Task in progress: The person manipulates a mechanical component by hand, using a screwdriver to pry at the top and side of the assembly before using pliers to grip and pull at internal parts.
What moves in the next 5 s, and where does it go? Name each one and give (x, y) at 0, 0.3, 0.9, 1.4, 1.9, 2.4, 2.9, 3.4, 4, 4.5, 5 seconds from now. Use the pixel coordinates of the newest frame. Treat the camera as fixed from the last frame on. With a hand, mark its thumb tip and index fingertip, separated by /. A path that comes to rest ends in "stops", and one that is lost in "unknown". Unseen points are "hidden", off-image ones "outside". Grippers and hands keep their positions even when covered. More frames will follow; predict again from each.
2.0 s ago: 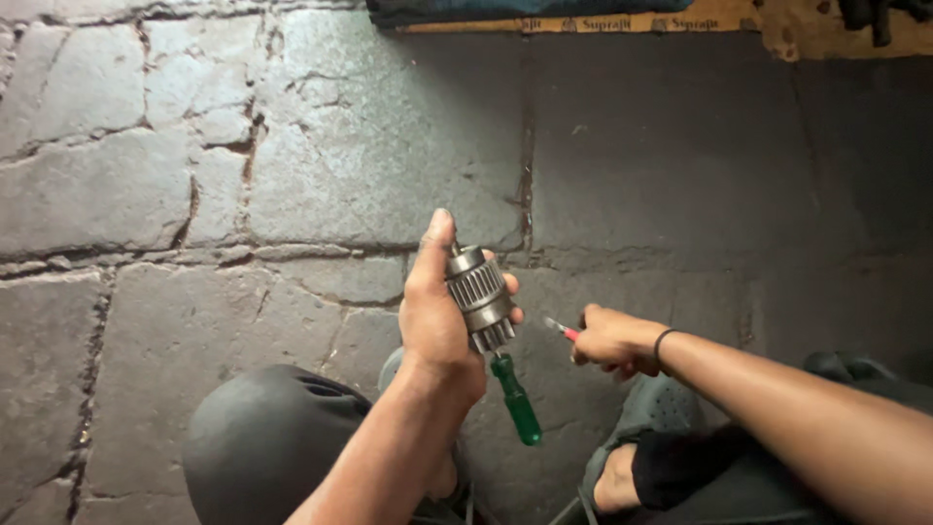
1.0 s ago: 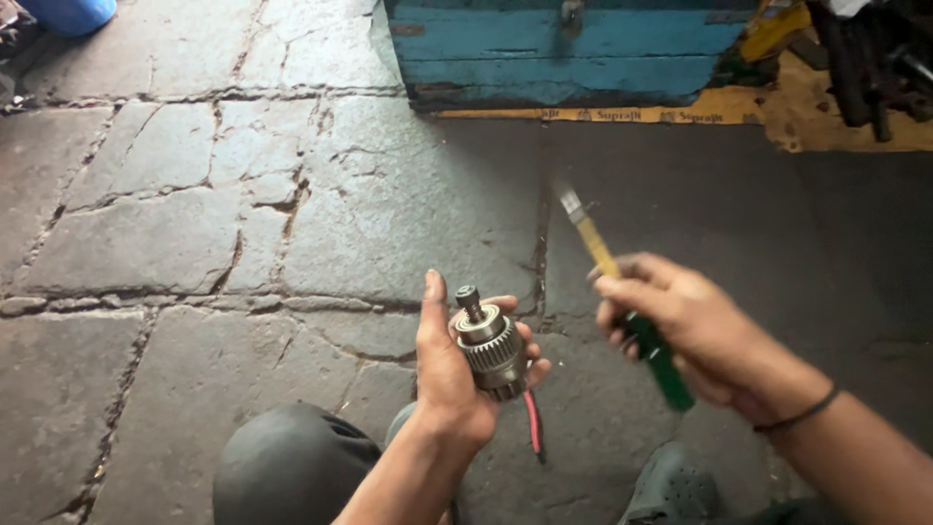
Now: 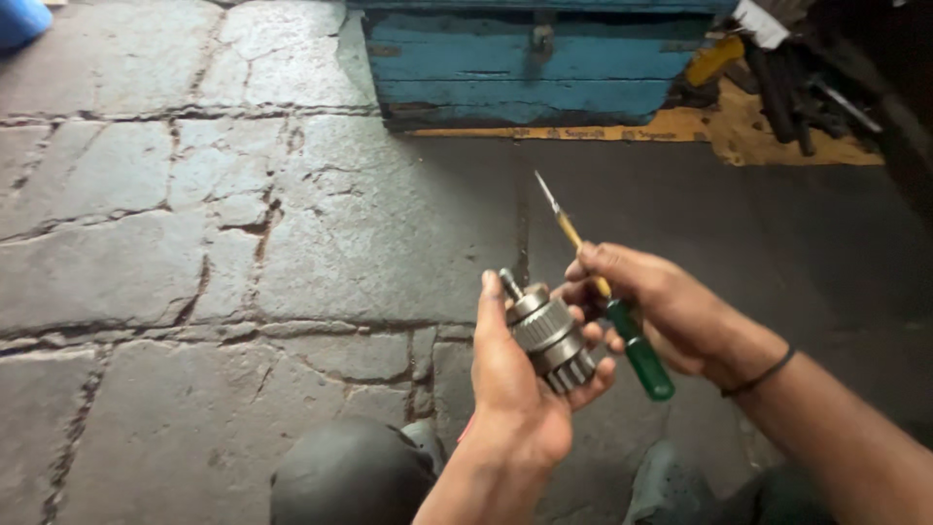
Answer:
metal starter drive gear assembly: (548, 337) (557, 309) (556, 323) (572, 330) (631, 331) (639, 330) (641, 319) (576, 277) (611, 265) (634, 258) (628, 252)
screwdriver with green handle and yellow shaft: (601, 284) (576, 242) (563, 257) (602, 284) (650, 342) (655, 345) (668, 361) (664, 288) (663, 255) (673, 325) (670, 283)
left hand: (481, 282)/(560, 297) (472, 263)/(545, 251) (461, 250)/(551, 250) (521, 261)/(580, 285) (590, 269)/(620, 299) (606, 269)/(633, 297) (620, 229)/(638, 287) (546, 184)/(574, 237) (570, 177)/(600, 187) (576, 151)/(643, 161) (562, 168)/(618, 183)
right hand: (589, 250)/(571, 280) (544, 248)/(566, 273) (506, 253)/(560, 288) (571, 265)/(575, 301) (648, 280)/(605, 333) (668, 282)/(607, 314) (671, 271)/(620, 307) (641, 277)/(626, 280) (628, 292)/(637, 257) (682, 225)/(629, 267) (667, 237)/(624, 268)

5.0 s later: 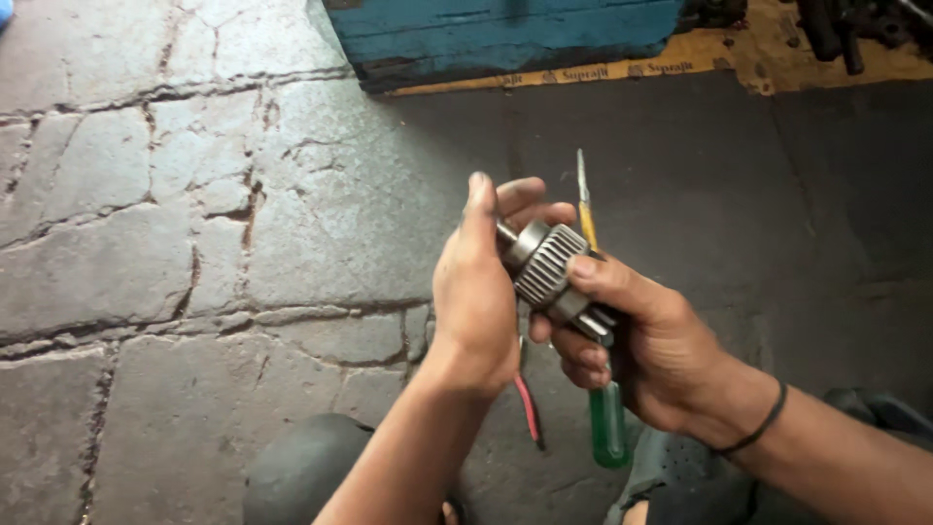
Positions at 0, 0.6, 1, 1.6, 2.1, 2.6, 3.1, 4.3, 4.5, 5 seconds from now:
metal starter drive gear assembly: (553, 273) (571, 288) (583, 290) (583, 279) (542, 281) (471, 281) (493, 283) (452, 296) (493, 290) (481, 317)
screwdriver with green handle and yellow shaft: (598, 306) (610, 342) (622, 324) (631, 300) (586, 325) (603, 254) (614, 226) (658, 238) (608, 252) (597, 262)
left hand: (471, 187)/(543, 191) (503, 198)/(571, 191) (498, 184)/(559, 165) (534, 201)/(579, 213) (517, 213)/(534, 232) (393, 198)/(473, 195) (449, 204)/(499, 162) (423, 248)/(438, 216) (494, 255)/(484, 225) (459, 267)/(474, 275)
right hand: (587, 257)/(551, 289) (639, 261)/(554, 311) (635, 271)/(558, 273) (606, 262)/(572, 265) (548, 347)/(543, 277) (618, 295)/(595, 237) (626, 306)/(621, 213) (683, 283)/(643, 248) (586, 306)/(592, 278) (581, 304)/(584, 277)

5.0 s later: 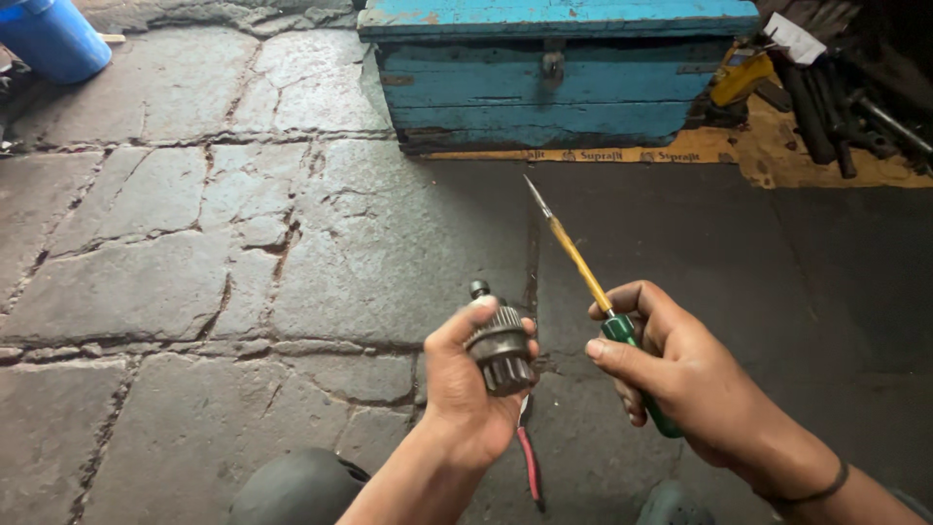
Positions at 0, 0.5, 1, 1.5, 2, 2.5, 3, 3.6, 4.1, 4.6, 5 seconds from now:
metal starter drive gear assembly: (499, 346) (484, 325) (492, 338) (505, 362) (535, 380) (549, 350) (497, 344) stops
screwdriver with green handle and yellow shaft: (605, 305) (610, 294) (627, 293) (632, 314) (575, 348) (586, 313) (722, 381) (754, 400) (743, 394) (747, 379) (743, 370)
left hand: (483, 298)/(495, 308) (474, 292)/(499, 298) (491, 318)/(495, 286) (454, 317)/(535, 327) (471, 300)/(535, 273) (511, 298)/(567, 324) (472, 296)/(525, 321) (483, 292)/(527, 318) (489, 288)/(523, 314) (492, 285)/(518, 321) (491, 282)/(515, 318)
right hand: (588, 339)/(593, 318) (603, 331)/(602, 313) (623, 335)/(621, 305) (633, 365)/(632, 328) (553, 448)/(535, 326) (523, 395)/(546, 324) (770, 440)/(743, 371) (844, 486)/(775, 414) (831, 481)/(772, 413) (823, 474)/(771, 409) (820, 466)/(774, 405)

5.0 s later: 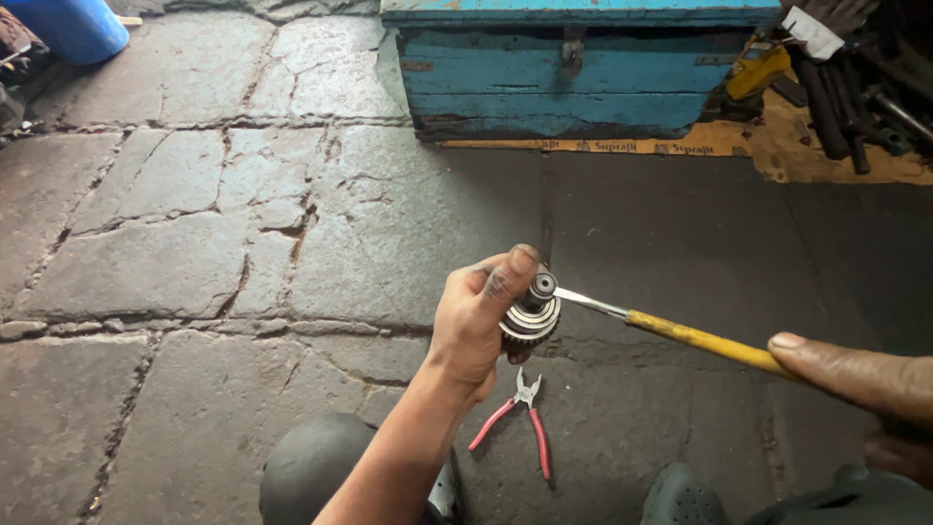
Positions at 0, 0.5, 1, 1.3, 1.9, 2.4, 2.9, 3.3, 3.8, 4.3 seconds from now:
metal starter drive gear assembly: (531, 312) (537, 326) (540, 324) (543, 325) (535, 327) (556, 343) (567, 348) (571, 341) (546, 325) (542, 325)
screwdriver with green handle and yellow shaft: (758, 357) (765, 362) (762, 356) (755, 350) (748, 280) (608, 282) (606, 276) (614, 269) (735, 340) (770, 362)
left hand: (523, 255)/(542, 293) (537, 275)/(550, 298) (537, 275)/(549, 296) (542, 273)/(554, 294) (514, 256)/(566, 303) (536, 283)/(584, 320) (559, 292)/(589, 314) (555, 279)/(591, 307) (521, 268)/(562, 300) (513, 260)/(558, 298)
right hand: (833, 451)/(789, 391) (830, 443)/(794, 388) (823, 438)/(792, 388) (814, 425)/(790, 380) (744, 341)/(738, 299) (607, 306)/(589, 303) (599, 305)/(585, 301) (602, 290)/(594, 295) (749, 381)/(722, 317) (828, 428)/(789, 361)

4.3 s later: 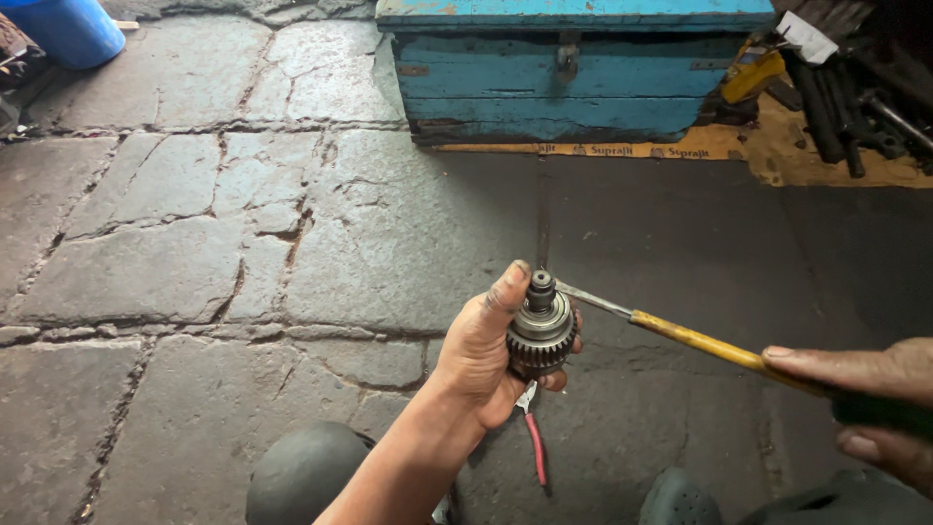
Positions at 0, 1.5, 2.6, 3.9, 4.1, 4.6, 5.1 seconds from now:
metal starter drive gear assembly: (539, 330) (537, 330) (541, 338) (566, 384) (562, 386) (571, 389) (549, 364)
screwdriver with green handle and yellow shaft: (765, 366) (754, 374) (749, 364) (603, 295) (597, 299) (611, 292) (768, 384)
left hand: (510, 265)/(555, 302) (503, 267)/(552, 304) (521, 277)/(567, 314) (570, 347)/(608, 355) (574, 358)/(609, 356) (585, 359)/(620, 363) (533, 314)/(587, 347)
right hand: (823, 431)/(784, 365) (809, 441)/(773, 369) (808, 431)/(758, 366) (607, 324)/(581, 333) (605, 334)/(579, 336) (617, 340)/(590, 332) (803, 429)/(756, 365)

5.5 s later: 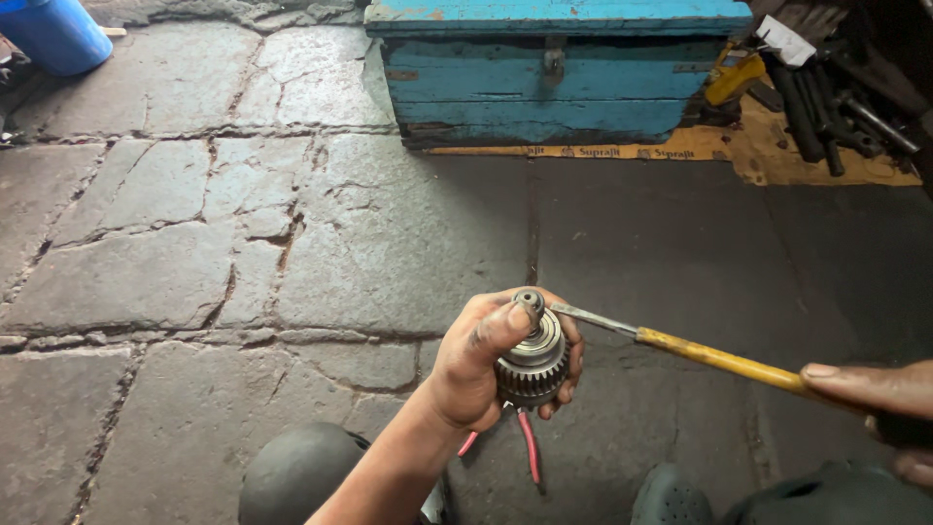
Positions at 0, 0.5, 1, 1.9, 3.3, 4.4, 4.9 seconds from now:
metal starter drive gear assembly: (531, 356) (534, 359) (542, 364) (521, 366) (520, 388) (565, 439) (549, 414)
screwdriver with green handle and yellow shaft: (780, 379) (787, 375) (809, 388) (743, 413) (755, 407) (809, 423) (824, 462)
left hand: (520, 311)/(567, 334) (530, 317)/(569, 336) (577, 352)/(575, 350) (519, 320)/(555, 334) (509, 318)/(565, 369) (566, 413)/(604, 450) (549, 371)/(596, 396)
right hand: (820, 385)/(798, 416) (815, 386)/(800, 411) (850, 370)/(832, 400) (791, 473)/(762, 418) (811, 459)/(768, 411) (831, 454)/(782, 403) (834, 465)/(799, 417)

